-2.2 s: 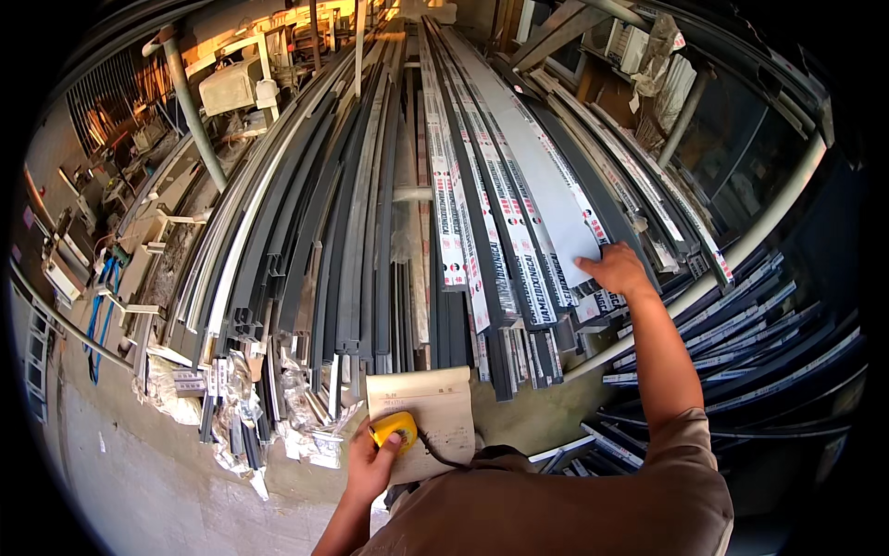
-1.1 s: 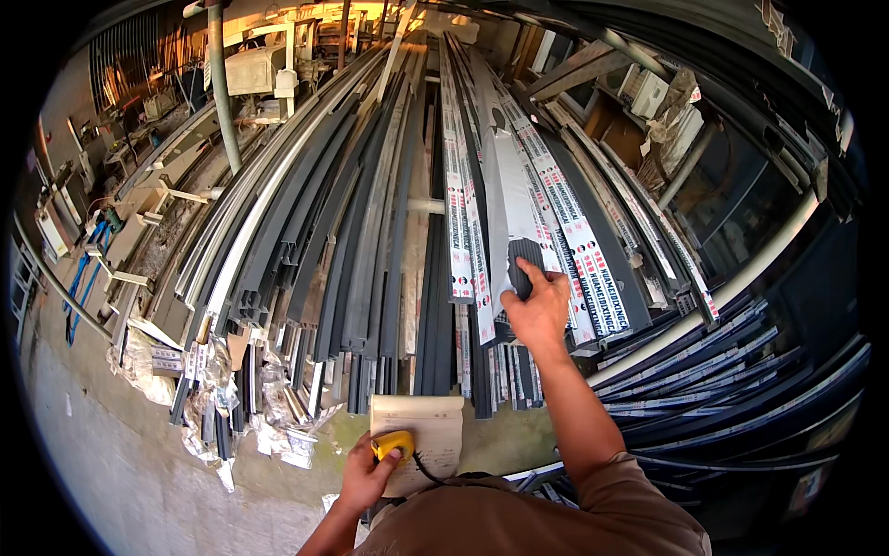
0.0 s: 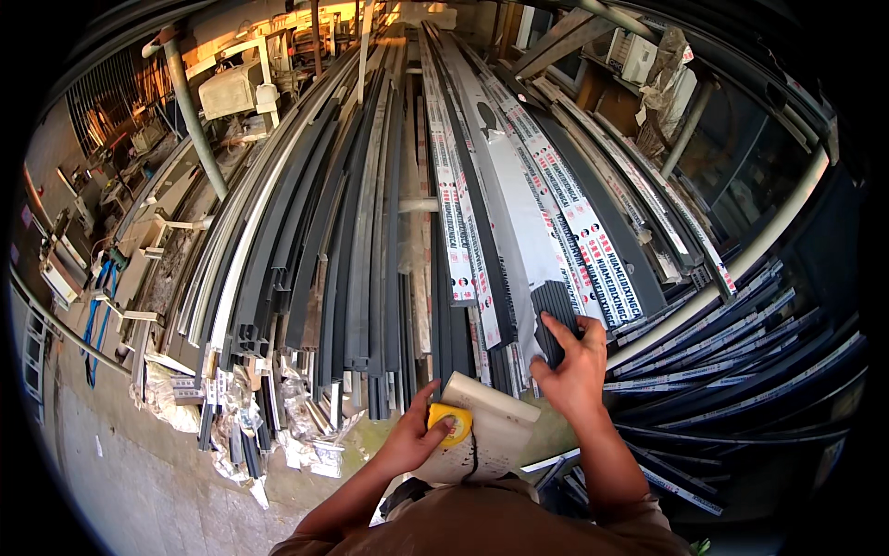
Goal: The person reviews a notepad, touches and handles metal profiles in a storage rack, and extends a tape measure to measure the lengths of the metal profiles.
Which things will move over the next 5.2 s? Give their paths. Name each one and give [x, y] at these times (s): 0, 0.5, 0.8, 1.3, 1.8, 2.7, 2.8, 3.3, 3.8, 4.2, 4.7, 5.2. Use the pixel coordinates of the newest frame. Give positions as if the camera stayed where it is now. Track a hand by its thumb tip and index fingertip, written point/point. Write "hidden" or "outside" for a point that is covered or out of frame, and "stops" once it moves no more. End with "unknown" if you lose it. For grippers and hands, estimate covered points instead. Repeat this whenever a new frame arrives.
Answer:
paper notepad: [481, 431] [465, 431] [442, 383] [488, 338] [487, 336] [495, 341] [495, 340] [481, 336] [469, 345] [458, 346] [447, 348] [432, 354]
yellow tape measure: [449, 423] [417, 416] [419, 341] [462, 298] [460, 303] [467, 307] [468, 305] [452, 305] [442, 313] [427, 315] [417, 319] [394, 332]
wide metal profile with plain white film: [522, 215] [515, 207] [507, 202] [498, 194] [489, 189] [472, 190] [472, 188] [448, 190] [443, 192] [432, 196] stops
left hand: [451, 423]/[435, 384] [409, 389]/[428, 382] [417, 296]/[445, 313] [468, 260]/[477, 274] [465, 267]/[475, 283] [470, 269]/[474, 286] [471, 270]/[474, 284] [456, 268]/[459, 283] [445, 278]/[454, 292] [431, 281]/[441, 294] [421, 288]/[435, 302] [392, 299]/[405, 310]
right hand: [541, 361]/[551, 320] [527, 338]/[536, 297] [517, 342]/[524, 302] [494, 349]/[494, 317] [543, 325]/[561, 302] [490, 346]/[499, 319] [492, 344]/[501, 317] [473, 346]/[482, 322] [466, 358]/[471, 331] [461, 362]/[465, 335] [449, 367]/[445, 342] [442, 364]/[435, 339]

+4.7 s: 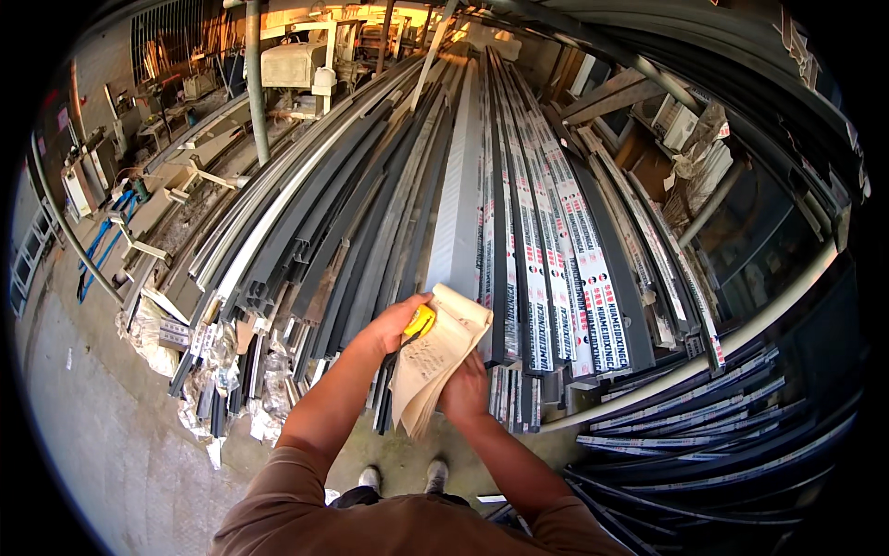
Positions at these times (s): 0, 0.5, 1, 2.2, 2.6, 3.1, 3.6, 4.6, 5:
paper notepad: [439, 356] [424, 357] [290, 419] [366, 450] [391, 459] [411, 473] [379, 478] [371, 469] [375, 471]
yellow tape measure: [418, 322] [394, 328] hidden [357, 428] [381, 446] [393, 465] [357, 467] [346, 460] [351, 469]
wide metal profile with plain white film: [457, 215] [455, 215] [438, 222] [437, 214] stops
left hand: [429, 294]/[438, 310] [400, 297]/[410, 311] [314, 343]/[318, 373] [365, 401]/[379, 414] [389, 427]/[410, 438] [387, 445]/[413, 446] [350, 451]/[365, 454] [342, 444]/[367, 444] [348, 456]/[367, 457]
right hand: [437, 373]/[439, 348] [431, 368]/[431, 344] [402, 355]/[396, 328] [422, 465]/[424, 456] [450, 462]/[447, 451] [463, 470]/[457, 456] [483, 321]/[492, 304] [470, 312]/[472, 305] [466, 338]/[479, 310]

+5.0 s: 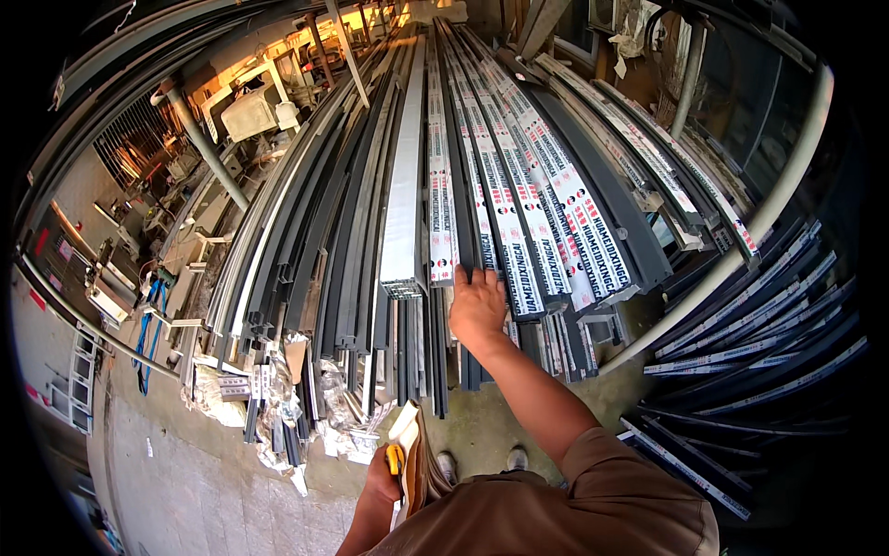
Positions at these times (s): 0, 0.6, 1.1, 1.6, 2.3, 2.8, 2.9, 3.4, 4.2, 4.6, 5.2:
paper notepad: [418, 456] [433, 448] [430, 454] [424, 467] [412, 467] [433, 457] [434, 460] [415, 469] [400, 479] [415, 472] [410, 467]
yellow tape measure: [394, 459] [407, 448] [408, 454] [397, 468] [388, 467] [409, 450] [410, 453] [390, 464] [376, 480] [391, 469] [383, 465]
narrow metal profile with printed film: [439, 192] [431, 190] [424, 196] [398, 200] [398, 200] [398, 200] [398, 200] [398, 200] [420, 204] [422, 218] [435, 206]
thin dark grey metal profile: [460, 195] [445, 198] [436, 198] [454, 223] [448, 203] [451, 203] [445, 209] [459, 226] stops
left hand: [389, 447]/[407, 443] [403, 437]/[422, 433] [401, 440]/[414, 442] [391, 454]/[401, 454] [380, 455]/[392, 455] [398, 435]/[420, 437] [402, 440]/[422, 441] [383, 454]/[396, 452] [368, 468]/[386, 463] [383, 456]/[404, 455] [382, 453]/[397, 450]
right hand: [459, 303]/[463, 272] [436, 305]/[425, 285] [431, 308]/[423, 290] [462, 332]/[453, 310] [470, 310]/[472, 320] [475, 313]/[478, 329] [466, 330]/[466, 343] [467, 323]/[457, 335] [451, 287]/[450, 287] [444, 316]/[444, 313] [486, 349]/[493, 340]

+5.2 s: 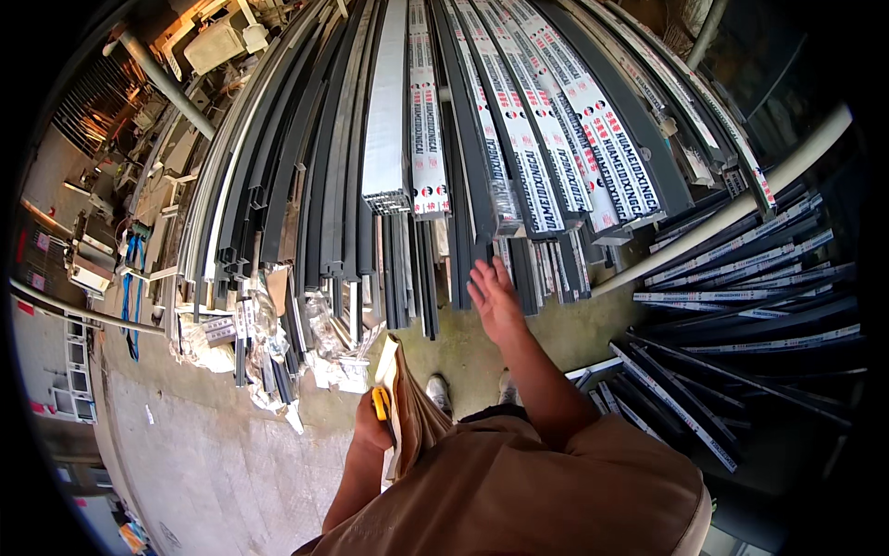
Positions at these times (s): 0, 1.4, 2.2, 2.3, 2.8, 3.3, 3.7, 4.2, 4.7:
paper notepad: [408, 403] [452, 378] [436, 395] [443, 395] [477, 382] [483, 374] [510, 361] [498, 372] [487, 369]
yellow tape measure: [381, 403] [409, 385] [390, 401] [397, 404] [433, 388] [441, 387] [467, 369] [455, 387] [443, 384]
wide metal profile with printed film: [601, 122] [601, 122] [601, 122] [601, 122] [601, 122] [601, 122] [601, 122] [592, 117] [587, 109]
left hand: [378, 389]/[393, 385] [415, 370]/[439, 362] [393, 384]/[417, 375] [400, 386]/[426, 378] [438, 372]/[462, 365] [443, 369]/[468, 360] [464, 351]/[488, 344] [445, 369]/[470, 359] [429, 368]/[453, 358]
right hand: [489, 270]/[493, 260] [526, 232]/[515, 233] [560, 253]/[540, 243] [580, 250]/[556, 241] [567, 230]/[558, 237] [602, 262]/[587, 260] [650, 261]/[649, 245] [628, 189]/[631, 189] [627, 184]/[634, 177]

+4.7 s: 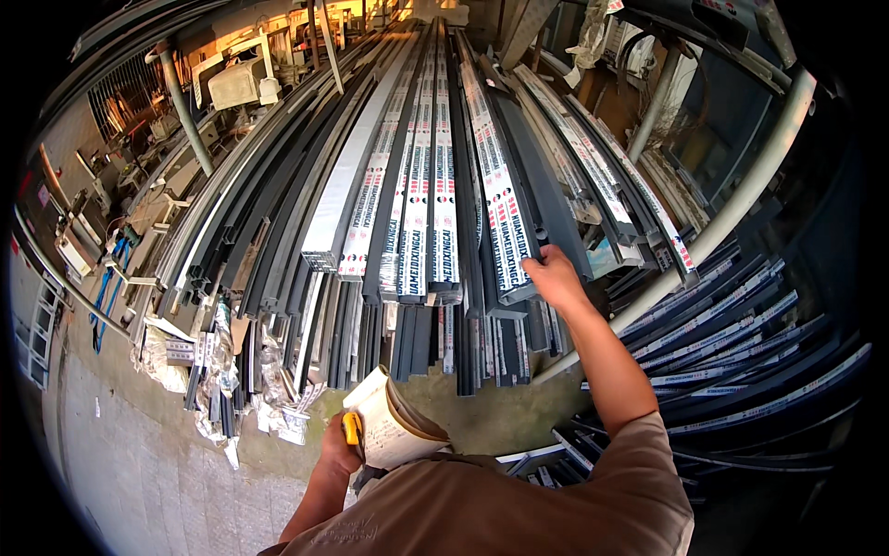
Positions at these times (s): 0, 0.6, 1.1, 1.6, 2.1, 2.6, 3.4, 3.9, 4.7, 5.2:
paper notepad: [394, 423] [395, 426] [391, 427] [393, 431] [370, 431] [369, 424] [370, 421] [394, 425] [403, 426] [408, 427]
yellow tape measure: [351, 428] [354, 429] [352, 430] [354, 442] [331, 438] [328, 427] [332, 424] [353, 428] [362, 433] [368, 432]
wide metal profile with printed film: [497, 195] [494, 202] [527, 178] [494, 172] [470, 168] [458, 192] [513, 181] [600, 179] [598, 164] [559, 121]
left hand: [341, 411]/[364, 407] [349, 411]/[373, 411] [350, 413]/[372, 411] [348, 425]/[373, 419] [330, 422]/[352, 414] [323, 411]/[343, 409] [328, 408]/[352, 403] [354, 414]/[377, 409] [362, 418]/[386, 413] [367, 416]/[393, 412]
right hand: [524, 260]/[538, 255] [515, 260]/[527, 261] [560, 213]/[553, 220] [526, 225]/[513, 223] [484, 219]/[477, 208] [479, 268]/[472, 245] [549, 262]/[536, 236] [650, 241]/[638, 232] [640, 276]/[649, 234] [577, 176]/[598, 151]

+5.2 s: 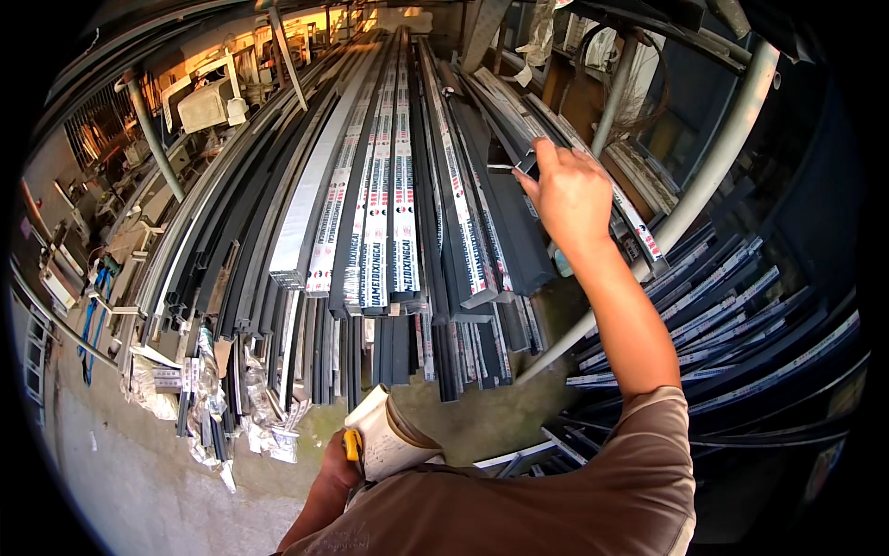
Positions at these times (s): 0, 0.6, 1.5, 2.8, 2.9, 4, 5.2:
paper notepad: [390, 436] [372, 448] [420, 384] [396, 282] stops
yellow tape measure: [351, 445] [336, 459] [397, 411] [484, 433] [485, 434] [590, 435] [663, 474]
wide metal profile with printed film: [507, 122] [505, 170] [513, 181] stops
left hand: [348, 429]/[373, 423] [335, 443]/[356, 436] [370, 385]/[382, 383] [332, 240]/[322, 223] [335, 245]/[326, 227] [367, 122]/[369, 109] [549, 145]/[544, 157]
right hand: [526, 175]/[544, 149] [527, 249]/[537, 236] [403, 452]/[404, 405] [499, 435]/[478, 410] [502, 433]/[483, 410] [554, 447]/[548, 454] [651, 483]/[640, 495]

